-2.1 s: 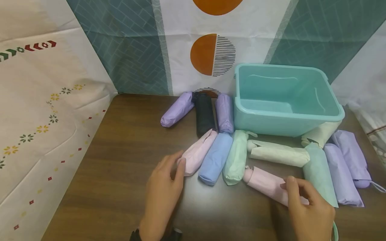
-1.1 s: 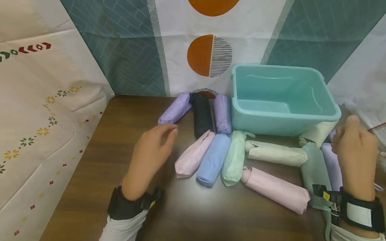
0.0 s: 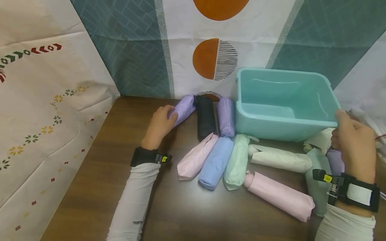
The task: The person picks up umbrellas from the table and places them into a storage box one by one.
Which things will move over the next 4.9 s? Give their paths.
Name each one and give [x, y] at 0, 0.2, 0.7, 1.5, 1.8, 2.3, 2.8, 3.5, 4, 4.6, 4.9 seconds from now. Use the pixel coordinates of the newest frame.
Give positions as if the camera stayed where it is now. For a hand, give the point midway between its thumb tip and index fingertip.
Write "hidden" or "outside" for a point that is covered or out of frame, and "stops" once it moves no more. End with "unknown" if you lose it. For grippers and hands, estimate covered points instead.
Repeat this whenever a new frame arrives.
light purple folded umbrella: [182, 110] [182, 110] [183, 109] [183, 109] [184, 109] [181, 105] [183, 107] [181, 108] [180, 113] [180, 118] [193, 117]
left hand: [173, 111] [174, 111] [177, 111] [176, 112] [179, 113] [174, 109] [176, 111] [178, 109] [181, 105] [181, 107] [196, 106]
right hand: [335, 123] [335, 118] [335, 118] [333, 117] [332, 120] [334, 120] [333, 118] [333, 117] [333, 114] stops

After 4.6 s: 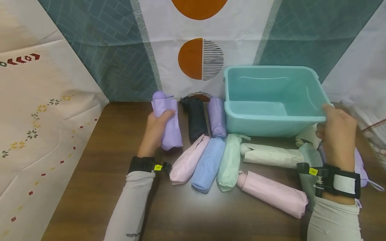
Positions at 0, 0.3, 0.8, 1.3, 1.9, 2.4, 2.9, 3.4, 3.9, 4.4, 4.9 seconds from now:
light purple folded umbrella: [168, 121] [180, 119] [198, 102] [216, 93] [239, 81] [244, 89] [246, 92] [238, 102] [234, 108] [231, 106] [231, 106]
left hand: [169, 110] [182, 108] [203, 92] unknown

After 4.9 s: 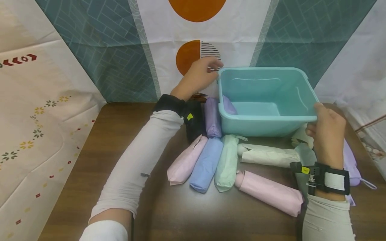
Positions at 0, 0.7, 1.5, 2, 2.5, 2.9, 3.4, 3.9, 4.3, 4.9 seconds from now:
black folded umbrella: [195, 123] [195, 123] [192, 119] [192, 119] [184, 121] [184, 121] [184, 122] [178, 121] [175, 120] [172, 119]
left hand: [218, 69] [185, 105] [186, 114] [189, 117] [188, 118] [187, 117] [189, 119] [184, 114] [182, 113] [189, 112]

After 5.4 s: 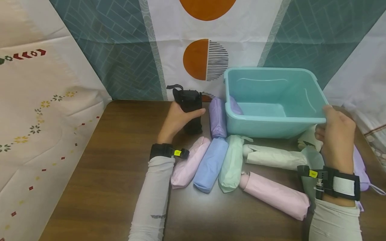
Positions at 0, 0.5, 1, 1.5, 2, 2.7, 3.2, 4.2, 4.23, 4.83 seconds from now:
black folded umbrella: [192, 112] [194, 115] [193, 118] [194, 119] [191, 119] [186, 117] [186, 117] [191, 116] [191, 115] [202, 103]
left hand: [196, 104] [198, 107] [197, 110] [199, 111] [198, 108] [189, 100] [189, 100] [196, 99] [196, 99] [208, 83]

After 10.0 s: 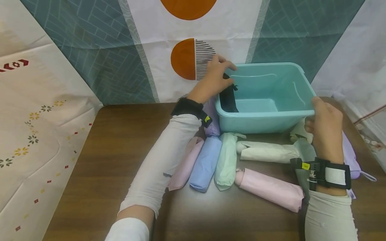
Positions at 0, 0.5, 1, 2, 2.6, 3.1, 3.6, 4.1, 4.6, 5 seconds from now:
purple folded umbrella: [212, 118] [212, 118] [212, 118] [210, 116] [211, 115] [207, 115] [204, 114] [208, 114] [204, 115] [202, 116]
left hand: [232, 74] [209, 75] [208, 87] [207, 103] [206, 107] [204, 109] [199, 106] [207, 106] [214, 106] [211, 107]

